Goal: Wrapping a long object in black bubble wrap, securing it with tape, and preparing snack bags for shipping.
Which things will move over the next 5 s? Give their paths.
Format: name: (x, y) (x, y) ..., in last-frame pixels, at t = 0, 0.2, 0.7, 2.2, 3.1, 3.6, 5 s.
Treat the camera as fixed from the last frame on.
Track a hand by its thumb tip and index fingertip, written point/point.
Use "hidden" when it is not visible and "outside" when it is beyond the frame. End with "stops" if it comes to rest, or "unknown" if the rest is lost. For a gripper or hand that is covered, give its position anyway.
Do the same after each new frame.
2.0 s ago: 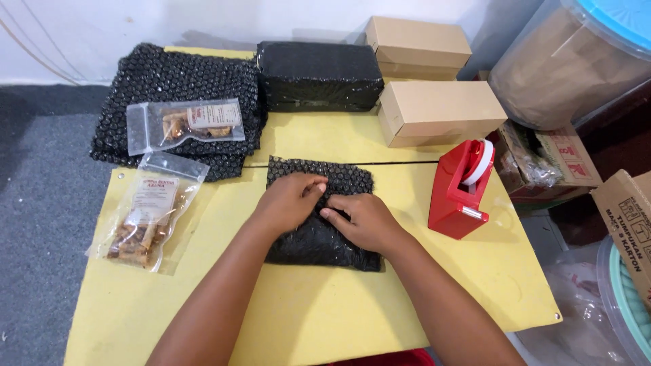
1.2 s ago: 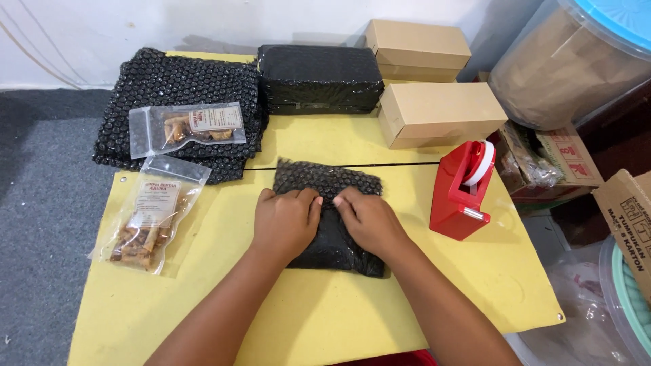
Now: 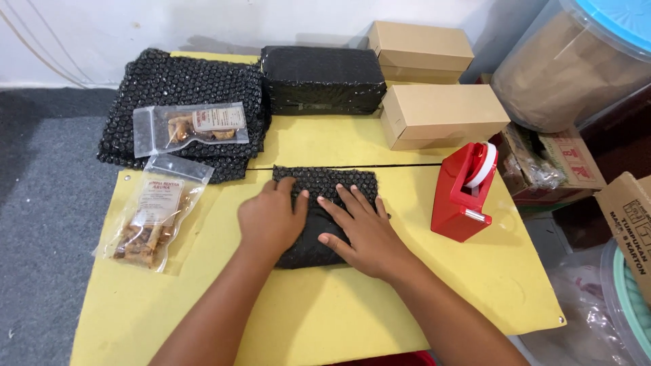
flat black bubble wrap parcel: (325, 218) (324, 217) (332, 209) (332, 204) (325, 197) (332, 196) (326, 187)
left hand: (303, 196)/(291, 183) (286, 193)/(278, 182) (353, 233)/(341, 190) (344, 220)/(328, 187) (304, 196)/(307, 163) (327, 180)/(326, 175) (327, 210)/(327, 201)
right hand: (320, 237)/(322, 202) (320, 236)/(322, 204) (344, 221)/(340, 194) (364, 187)/(362, 186) (349, 213)/(350, 193) (343, 210)/(347, 176) (375, 182)/(387, 162)

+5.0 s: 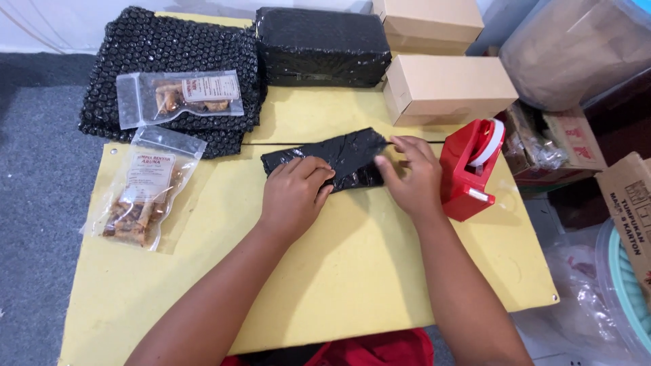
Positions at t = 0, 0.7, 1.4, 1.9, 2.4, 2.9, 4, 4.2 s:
left hand: (328, 186)/(328, 177) (306, 185)/(309, 174) (341, 207)/(338, 157) (318, 191)/(339, 160) (313, 191)/(339, 166) (314, 190)/(342, 168) (328, 182)/(335, 175) (331, 179)/(332, 175)
right hand: (378, 158)/(391, 137) (337, 196)/(339, 151) (340, 192)/(339, 152) (347, 189)/(344, 153) (370, 198)/(372, 148) (384, 189)/(386, 189) unknown

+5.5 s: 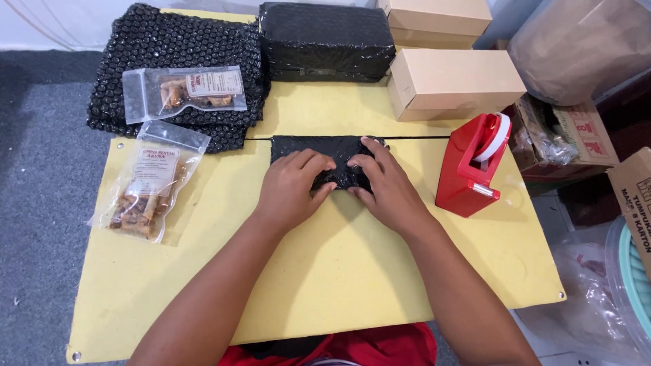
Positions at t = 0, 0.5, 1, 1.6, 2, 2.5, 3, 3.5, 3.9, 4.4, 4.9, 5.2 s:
flat black bubble wrap parcel: (328, 163) (326, 160) (326, 154) stops
red tape dispenser: (472, 167) (472, 167) (472, 167) (472, 167) (472, 167) (471, 165) (466, 161) (457, 151) (445, 144) stops
right hand: (352, 187)/(350, 160) (354, 185)/(351, 164) (360, 179)/(351, 158) (359, 181)/(349, 157) (361, 178)/(354, 153) (483, 132)/(507, 120) (454, 159)/(509, 121) (460, 156)/(503, 102) (447, 145)/(490, 96) (449, 130)/(493, 103) (474, 131)/(467, 141) (448, 147)/(477, 134)

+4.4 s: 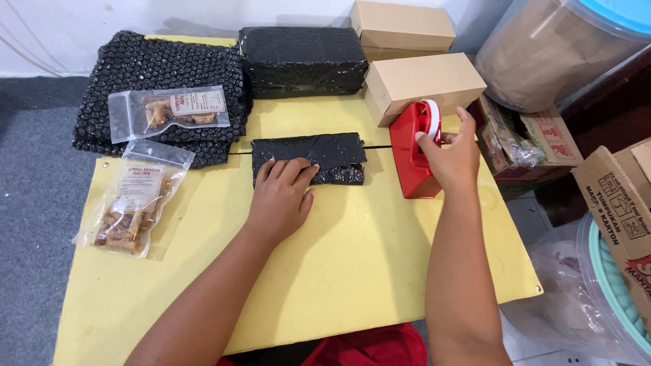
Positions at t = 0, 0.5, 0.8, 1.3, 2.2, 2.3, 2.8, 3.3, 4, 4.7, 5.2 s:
red tape dispenser: (417, 150) (419, 150) (417, 150) (454, 140) (411, 159) (406, 158) (398, 139) (396, 144) (394, 149) (394, 149) (401, 137)
brown cardboard box: (424, 86) (424, 86) (424, 86) (424, 86) (424, 86) (424, 86) (424, 86) (424, 86) (445, 63) (419, 62) (419, 62)
right hand: (420, 138)/(457, 112) (444, 139)/(439, 148) (420, 153)/(446, 141) (442, 151)/(490, 129) (415, 193)/(431, 152) (414, 194)/(422, 147) (411, 167)/(430, 125) (404, 172)/(427, 124) (423, 102)/(428, 72) (403, 77)/(397, 65) (385, 115)/(410, 79)

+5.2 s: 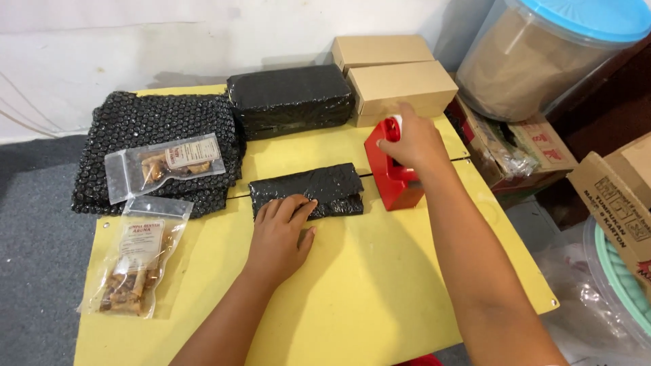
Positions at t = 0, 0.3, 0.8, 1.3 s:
right hand: (375, 147)/(395, 109) (405, 136)/(416, 130) (411, 164)/(404, 170) (421, 175)/(418, 178)

